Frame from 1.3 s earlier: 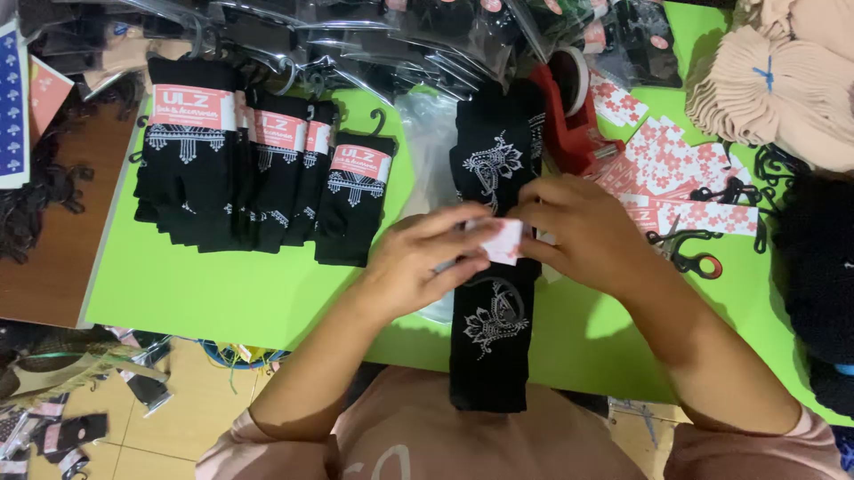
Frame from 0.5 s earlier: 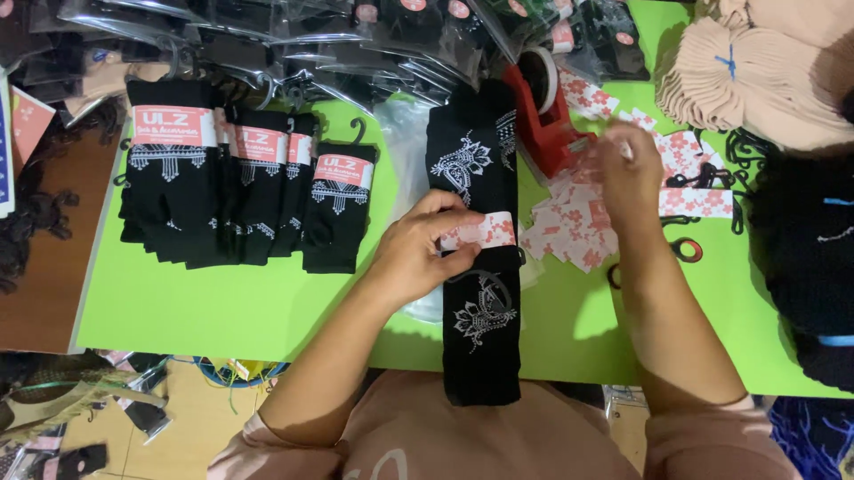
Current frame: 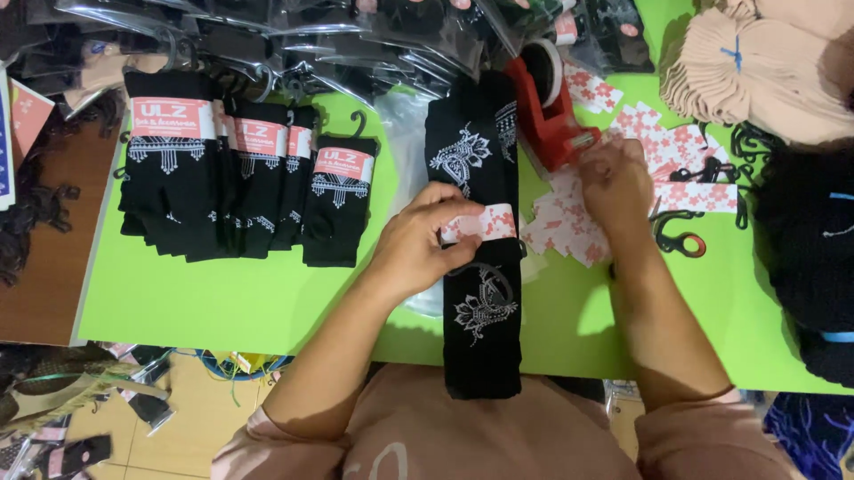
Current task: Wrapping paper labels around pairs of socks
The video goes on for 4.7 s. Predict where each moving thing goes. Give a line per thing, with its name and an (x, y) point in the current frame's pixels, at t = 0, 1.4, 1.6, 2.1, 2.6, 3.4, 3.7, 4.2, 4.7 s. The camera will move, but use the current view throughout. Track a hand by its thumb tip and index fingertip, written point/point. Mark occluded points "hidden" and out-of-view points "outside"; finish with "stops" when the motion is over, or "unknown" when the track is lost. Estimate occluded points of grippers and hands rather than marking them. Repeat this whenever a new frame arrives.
black patterned sock pair: (476, 203) (477, 210) (475, 205) (471, 216) (297, 203) (297, 203) (297, 203) (297, 203) (310, 188)
black patterned sock pair: hidden hidden hidden hidden (495, 219) (499, 168) (487, 214) (486, 221) (469, 229)
pink floral paper label: (484, 224) (484, 226) (480, 225) (419, 194) (300, 152) (300, 152) (300, 152) (300, 152) (305, 146)
left hand: (475, 246)/(482, 214) (479, 247)/(487, 217) (472, 241)/(480, 205) (419, 215)/(412, 181) (261, 187)/(244, 171) (469, 253)/(445, 171) (453, 325)/(431, 241) (449, 315)/(435, 253) (312, 196)/(286, 177)
right hand: (588, 165)/(581, 164) (503, 220)/(503, 143) (525, 229)/(489, 223) (501, 198)/(474, 143) (541, 243)/(511, 227) outside (509, 79)/(502, 51) (498, 91)/(488, 47) (452, 157)/(442, 121)

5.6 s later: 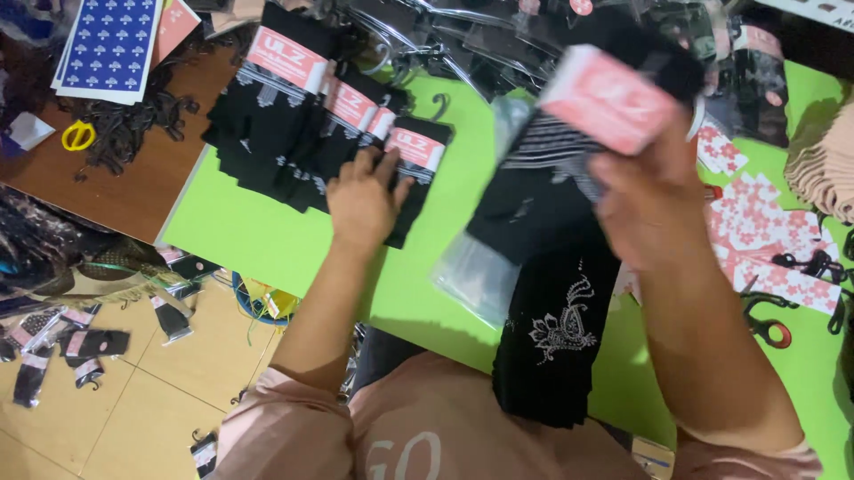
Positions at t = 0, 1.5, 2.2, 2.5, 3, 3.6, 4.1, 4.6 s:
black patterned sock pair: (574, 149) (445, 200) stops
black patterned sock pair: (563, 287) (580, 246) (580, 250) (588, 232) (614, 232) (560, 315) (560, 317) (563, 301)
pink floral paper label: (608, 100) (465, 163) stops
black plastic hook: hidden hidden hidden hidden hidden (747, 309) (708, 314) (709, 203)
labelled black sock pair with fringe pattern: (404, 180) (383, 186) stops
left hand: (409, 182)/(393, 153) (562, 275)/(579, 244) (597, 419)/(623, 369) (590, 426)/(604, 385) (566, 213)/(584, 197) (568, 309)/(602, 272) (635, 345)/(699, 274) (581, 242)/(548, 222)
right hand: (596, 165)/(629, 99) (634, 116)/(632, 99) (627, 126)/(626, 113) (654, 97)/(675, 85) (631, 272)/(666, 254) (774, 318)/(753, 284) (701, 318)/(706, 279) (692, 215)/(683, 201)

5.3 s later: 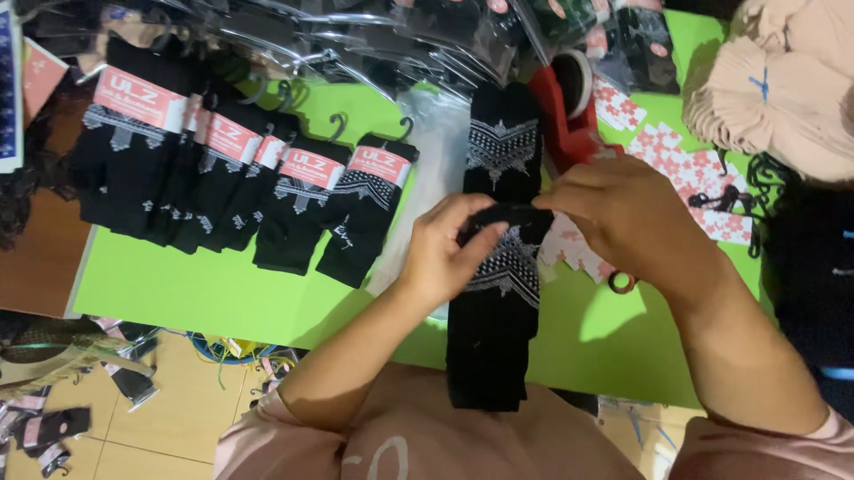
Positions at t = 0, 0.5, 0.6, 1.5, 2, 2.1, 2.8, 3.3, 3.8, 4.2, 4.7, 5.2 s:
black patterned sock pair: (498, 283) (491, 273) (492, 272) (497, 270) (544, 225) (520, 195) (495, 233) (496, 241) (497, 238) (494, 236) (370, 187) (359, 191)
black patterned sock pair: (503, 157) (503, 157) (503, 157) (503, 157) (503, 157) (503, 157) hidden hidden hidden hidden (501, 235) (501, 231)
pink floral paper label: hidden (613, 191) (613, 188) (498, 226) (523, 197) (522, 223) (492, 246) (497, 256) (498, 254) (498, 254) (382, 143) (363, 151)
black plastic hook: (523, 208) (510, 179) (510, 179) (515, 179) (542, 296) (550, 331) (493, 312) (495, 322) (497, 320) (501, 317) (422, 78) hidden
left hand: (502, 225)/(495, 205) (474, 227)/(459, 178) (463, 228)/(449, 181) (459, 234)/(455, 221) (476, 225)/(494, 198) (464, 232)/(484, 228) (476, 271)/(488, 238) (486, 276)/(497, 251) (486, 276)/(499, 249) (481, 274)/(498, 241) (355, 184)/(344, 151) (395, 205)/(378, 168)
right hand: (561, 204)/(536, 204) (607, 223)/(613, 217) (620, 215)/(617, 205) (534, 232)/(532, 220) (571, 237)/(585, 217) (579, 244)/(583, 260) (509, 259)/(514, 238) (590, 143)/(592, 141) (598, 189)/(590, 179) (552, 244)/(538, 182) (526, 102)/(540, 77) (539, 111)/(541, 82)

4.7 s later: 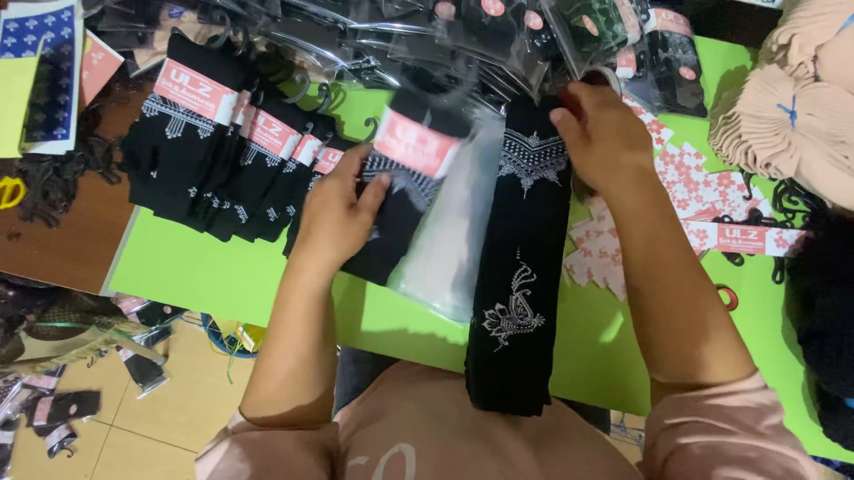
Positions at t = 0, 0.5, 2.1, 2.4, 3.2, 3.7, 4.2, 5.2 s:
black patterned sock pair: (400, 184) (387, 189) (374, 195) stops
black patterned sock pair: (523, 240) (524, 235) (528, 213) (539, 203) (531, 266) stops
pink floral paper label: (415, 143) (394, 150) stops
black plastic hook: (458, 83) hidden (415, 110) stops
black plastic hook: hidden hidden hidden hidden hidden hidden (790, 205) (598, 179)
left hand: (387, 180)/(379, 148) (422, 203)/(407, 167) (509, 170)/(488, 126) (537, 197)/(524, 145) (484, 187)/(526, 166) (533, 272)/(553, 246) (520, 240)/(526, 229) (562, 238)/(537, 210)
right hand: (557, 111)/(572, 87) (570, 119)/(573, 92) (593, 83)/(603, 69) (613, 68)/(625, 36) (540, 330)/(514, 315) (748, 179)/(756, 178) (789, 174)/(793, 176) (591, 183)/(584, 168)

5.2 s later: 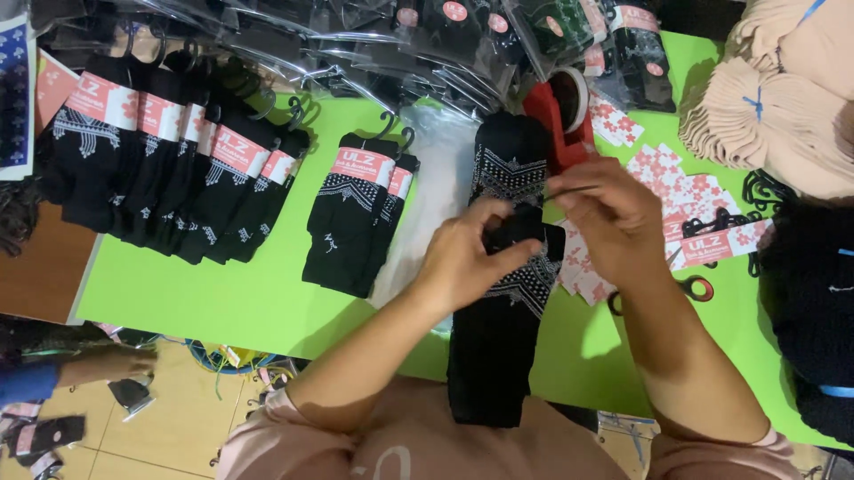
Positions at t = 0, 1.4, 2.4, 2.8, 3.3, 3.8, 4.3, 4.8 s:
black patterned sock pair: (507, 283) (501, 287) (499, 291) (504, 290) (527, 213) (508, 240) stops
pink floral paper label: hidden (620, 227) (509, 238) (513, 240) (525, 248) (508, 266) stops
black plastic hook: (567, 191) hidden (526, 198) (532, 198) (520, 258) (507, 328) stops
left hand: (536, 250)/(512, 222) (528, 285)/(530, 234) (438, 231)/(450, 223) (483, 250)/(472, 238) (469, 252)/(501, 249) (485, 286)/(496, 255) (497, 291)/(504, 271) (498, 290)/(513, 264)
right hand: (560, 195)/(553, 181) (618, 255)/(621, 240) (567, 240)/(562, 226) (534, 248)/(553, 205) (576, 291)/(565, 286) (518, 278)/(515, 243) (586, 173)/(595, 174) (598, 198)/(598, 199)

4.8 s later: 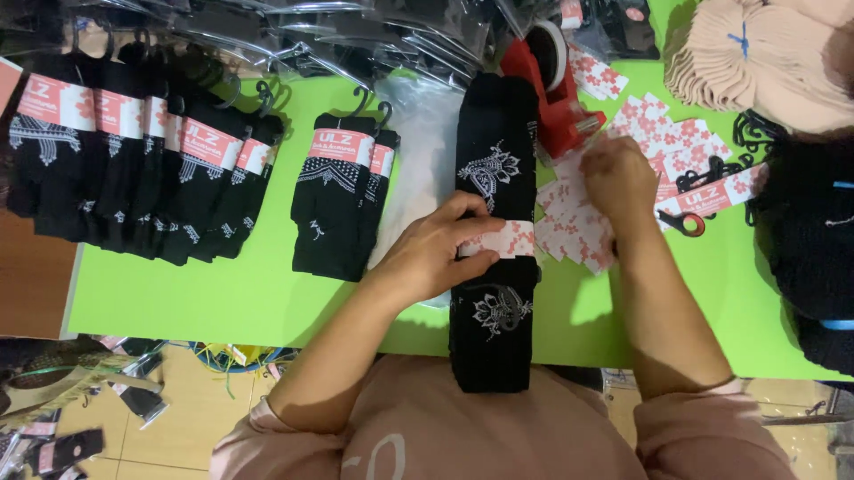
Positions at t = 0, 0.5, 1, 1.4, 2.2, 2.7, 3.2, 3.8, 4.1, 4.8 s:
black patterned sock pair: (331, 195) (331, 195) (399, 178) (299, 173) stops
black patterned sock pair: (495, 213) (492, 214) (395, 178) (298, 173) stops
black patterned sock pair: (502, 138) (502, 138) (502, 138) (497, 225) (509, 188) (501, 260) (498, 258) (494, 254) (493, 257) (493, 266)
pink floral paper label: (502, 239) (500, 239) (403, 140) (305, 130) stops
black plastic hook: hidden hidden hidden hidden hidden (713, 170) (708, 171) (541, 248) (541, 265) (604, 201)
left hand: (492, 259)/(504, 231) (493, 261)/(504, 232) (387, 186)/(370, 149) (349, 202)/(337, 164) (499, 195)/(465, 147) (515, 251)/(528, 217) (493, 226)/(487, 183) (486, 199)/(469, 177) (472, 208)/(462, 200) (515, 250)/(508, 211)
right hand: (586, 157)/(586, 158) (558, 225)/(557, 211) (548, 114)/(535, 89) (516, 97)/(516, 81) (579, 76)/(592, 34) (592, 280)/(550, 254) (723, 141)/(737, 137) (537, 252)/(538, 236) (549, 257)/(540, 252) (578, 235)/(587, 214)

